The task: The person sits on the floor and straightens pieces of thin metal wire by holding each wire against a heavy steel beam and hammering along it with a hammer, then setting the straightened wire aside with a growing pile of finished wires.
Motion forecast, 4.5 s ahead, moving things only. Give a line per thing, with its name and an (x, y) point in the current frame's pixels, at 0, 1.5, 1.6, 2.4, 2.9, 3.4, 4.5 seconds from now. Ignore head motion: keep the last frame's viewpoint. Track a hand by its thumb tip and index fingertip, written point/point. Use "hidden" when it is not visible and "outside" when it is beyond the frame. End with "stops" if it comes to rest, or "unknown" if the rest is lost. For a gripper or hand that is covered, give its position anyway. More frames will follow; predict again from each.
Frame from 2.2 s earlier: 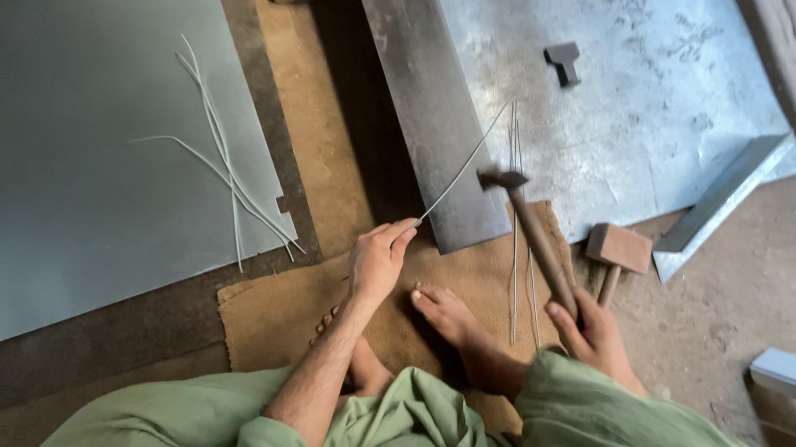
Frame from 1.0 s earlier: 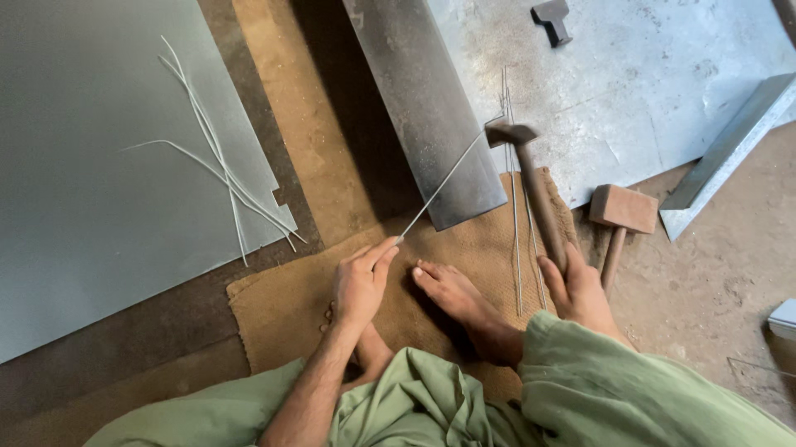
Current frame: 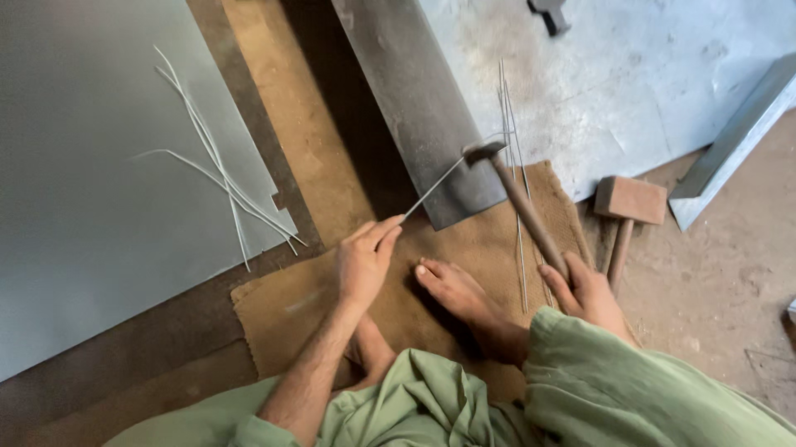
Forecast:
metal hammer with wooden handle: (522, 207) (567, 209) (568, 220) (530, 209) (557, 215) (539, 196) (513, 207)
thin metal wire: (410, 211) (366, 255) (364, 256) (359, 262) (351, 270) (373, 276) (419, 237)
left hand: (397, 229)/(398, 214) (356, 270)/(368, 246) (355, 271)/(367, 248) (347, 284)/(360, 257) (346, 293)/(358, 260) (367, 288)/(371, 275) (419, 241)/(424, 233)
right hand: (546, 272)/(563, 282) (574, 283)/(588, 293) (566, 276)/(582, 279) (554, 274)/(578, 278) (562, 275)/(579, 274) (558, 267)/(573, 269) (549, 268)/(568, 269)

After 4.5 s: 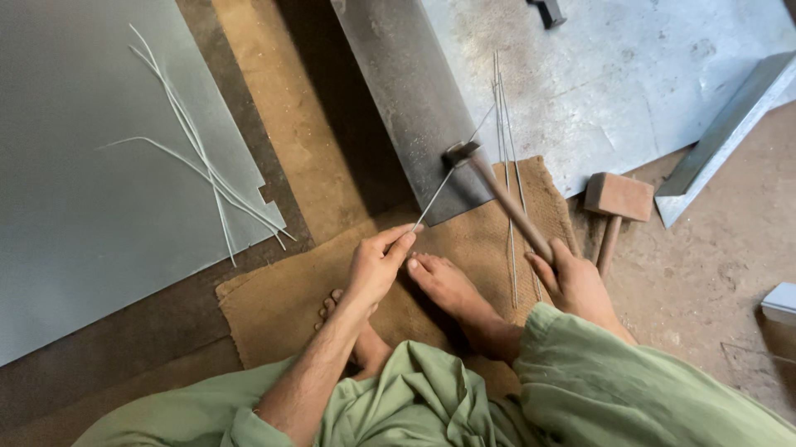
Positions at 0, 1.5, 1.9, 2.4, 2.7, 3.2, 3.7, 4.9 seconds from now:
metal hammer with wooden handle: (505, 202) (515, 201) (558, 189) (526, 198) (515, 202) (528, 170) (564, 115) (530, 164)
thin metal wire: (410, 231) (370, 264) (362, 270) (360, 272) (372, 274) (410, 269) (489, 143) (447, 165)
left hand: (411, 236)/(415, 227) (368, 270)/(372, 260) (362, 279)/(363, 265) (360, 281)/(361, 268) (367, 284)/(372, 273) (415, 272)/(413, 263) (493, 265)/(482, 232) (458, 274)/(460, 267)
right hand: (539, 264)/(557, 265) (539, 268)/(556, 270) (555, 252)/(570, 258) (545, 264)/(565, 270) (542, 265)/(563, 270) (533, 255)/(538, 237) (503, 210)/(514, 199) (535, 231)/(550, 237)

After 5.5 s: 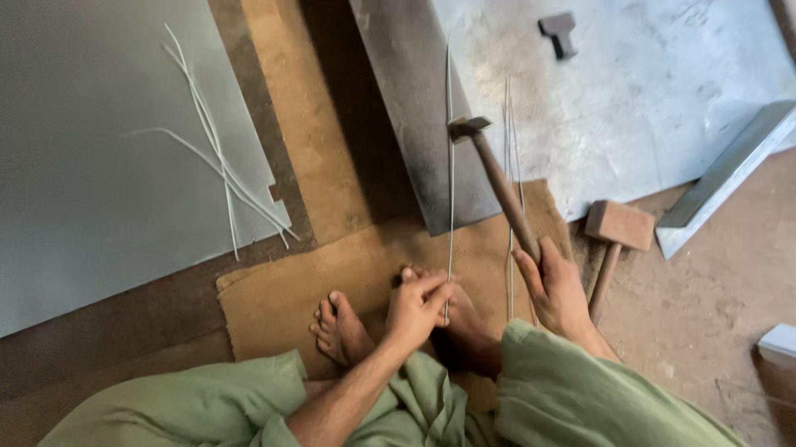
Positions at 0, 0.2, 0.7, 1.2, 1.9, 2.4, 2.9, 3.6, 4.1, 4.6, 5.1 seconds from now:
metal hammer with wooden handle: (502, 191) (494, 199) (493, 229) (495, 222) (504, 188) (492, 167) (471, 134) (497, 131) (494, 157) (492, 173) (483, 190)
thin metal wire: (451, 183) (452, 171) (449, 142) (446, 162) (445, 226) (427, 239) (427, 236) (433, 228) (441, 199) (441, 180) (436, 150)
left hand: (450, 287)/(456, 279) (450, 276)/(457, 270) (448, 252)/(456, 246) (441, 273)/(449, 268) (433, 340)/(439, 337) (431, 349)/(437, 346) (433, 351)/(435, 350) (438, 336)/(435, 338) (444, 309)/(451, 306) (443, 289)/(453, 283) (441, 264)/(449, 256)
right hand: (516, 252)/(531, 262) (513, 266)/(531, 275) (525, 293)/(541, 301) (523, 284)/(536, 286) (522, 254)/(538, 264) (505, 229)/(522, 237) (487, 197)/(505, 204) (507, 200)/(515, 209) (506, 224)/(522, 236) (508, 238)/(522, 248) (505, 254)/(522, 260)

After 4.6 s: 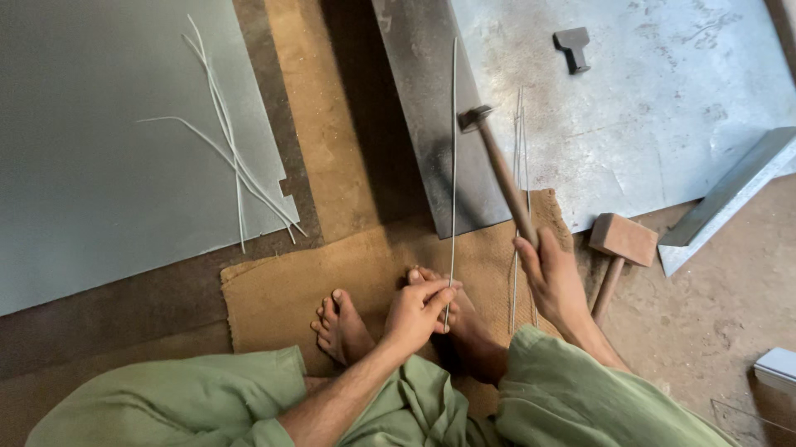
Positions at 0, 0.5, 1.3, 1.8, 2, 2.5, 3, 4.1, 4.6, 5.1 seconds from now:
metal hammer with wooden handle: (506, 180) (496, 196) (495, 209) (499, 229) (520, 239) (512, 252) (502, 202) (500, 256) (516, 237) (515, 239)
thin metal wire: (454, 184) (451, 155) (448, 125) (447, 130) (448, 136) (446, 133) (448, 136) (452, 155) (456, 171) (460, 189)
left hand: (450, 292)/(460, 287) (449, 267)/(457, 260) (457, 243)/(448, 247) (460, 234)/(458, 238) (459, 235)/(457, 238) (458, 244)/(455, 245) (457, 258)/(462, 254) (464, 261)/(465, 262) (458, 281)/(461, 276) (460, 257)/(462, 249)
right hand: (518, 244)/(531, 255) (515, 260)/(531, 268) (516, 269)/(532, 276) (527, 287)/(543, 290) (532, 295)/(549, 300) (532, 305)/(547, 312) (520, 264)/(536, 275) (523, 313)/(540, 318) (535, 297)/(548, 303) (532, 293)/(549, 299)

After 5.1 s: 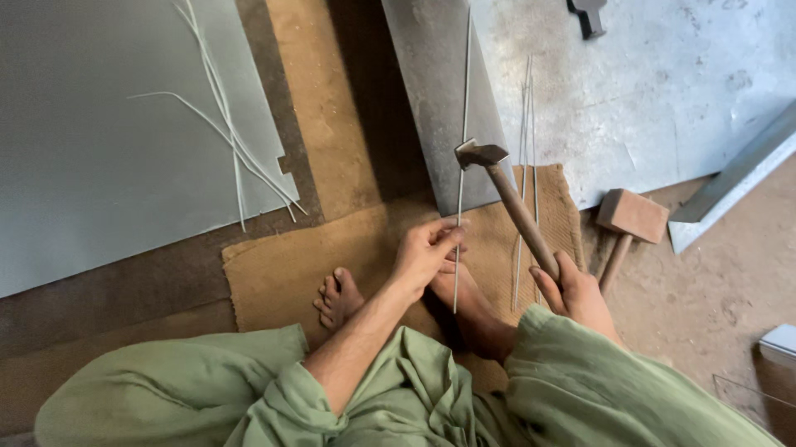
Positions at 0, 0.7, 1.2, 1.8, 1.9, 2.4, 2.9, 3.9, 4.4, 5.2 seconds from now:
metal hammer with wooden handle: (519, 214) (531, 205) (519, 177) (512, 155) (512, 156) (522, 138) (528, 122) (510, 198) (525, 179) (516, 211)
thin metal wire: (463, 161) (462, 183) (459, 196) (454, 206) (454, 207) (455, 213) (454, 225) (462, 201) (456, 169) (453, 172)
left hand: (461, 232)/(464, 224) (461, 234)/(466, 231) (455, 249)/(462, 240) (454, 255)/(460, 246) (456, 240)/(458, 237) (457, 247)/(454, 251) (455, 252)/(457, 254) (466, 239)/(468, 237) (462, 229)/(470, 224) (460, 229)/(469, 224)
right hand: (534, 268)/(552, 274) (543, 266)/(560, 275) (533, 241)/(551, 247) (526, 216)/(547, 219) (528, 215)/(548, 219) (531, 202)/(549, 207) (537, 186)/(541, 198) (530, 254)/(546, 261) (544, 247)/(556, 260) (536, 271)/(552, 277)

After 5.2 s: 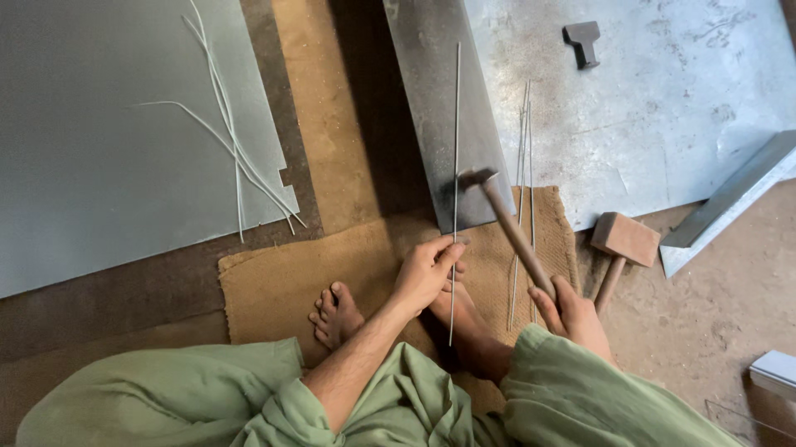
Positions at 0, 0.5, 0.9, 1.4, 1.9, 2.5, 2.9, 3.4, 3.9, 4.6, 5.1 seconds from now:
metal hammer with wooden handle: (514, 233) (505, 156) (523, 126) (507, 210) (522, 228) (521, 241) (561, 242) (521, 223) (521, 230) (539, 218) (535, 222)
thin metal wire: (455, 194) (457, 226) (471, 198) (541, 202) stops
thin metal wire: (229, 127) (229, 127) (229, 127) (229, 127) (220, 117) (420, 236) (429, 224) (416, 238) (423, 233) (428, 225) (417, 242)
left hand: (459, 249)/(467, 245) (455, 277)/(463, 267) (487, 242)/(486, 239) (287, 173)/(283, 181) (248, 135)/(241, 134) (408, 249)/(407, 241) (420, 232)/(419, 225) (407, 246)/(405, 239) (415, 246)/(418, 232) (420, 236)/(423, 231) (408, 253)/(418, 253)
right hand: (534, 294)/(548, 300) (523, 215)/(538, 222) (534, 189)/(542, 203) (522, 264)/(537, 264) (524, 279)/(540, 281) (519, 295)/(532, 295) (555, 304)/(561, 310) (532, 287)/(550, 292) (533, 289)/(545, 291) (543, 285)/(558, 294) (539, 277)/(555, 282)

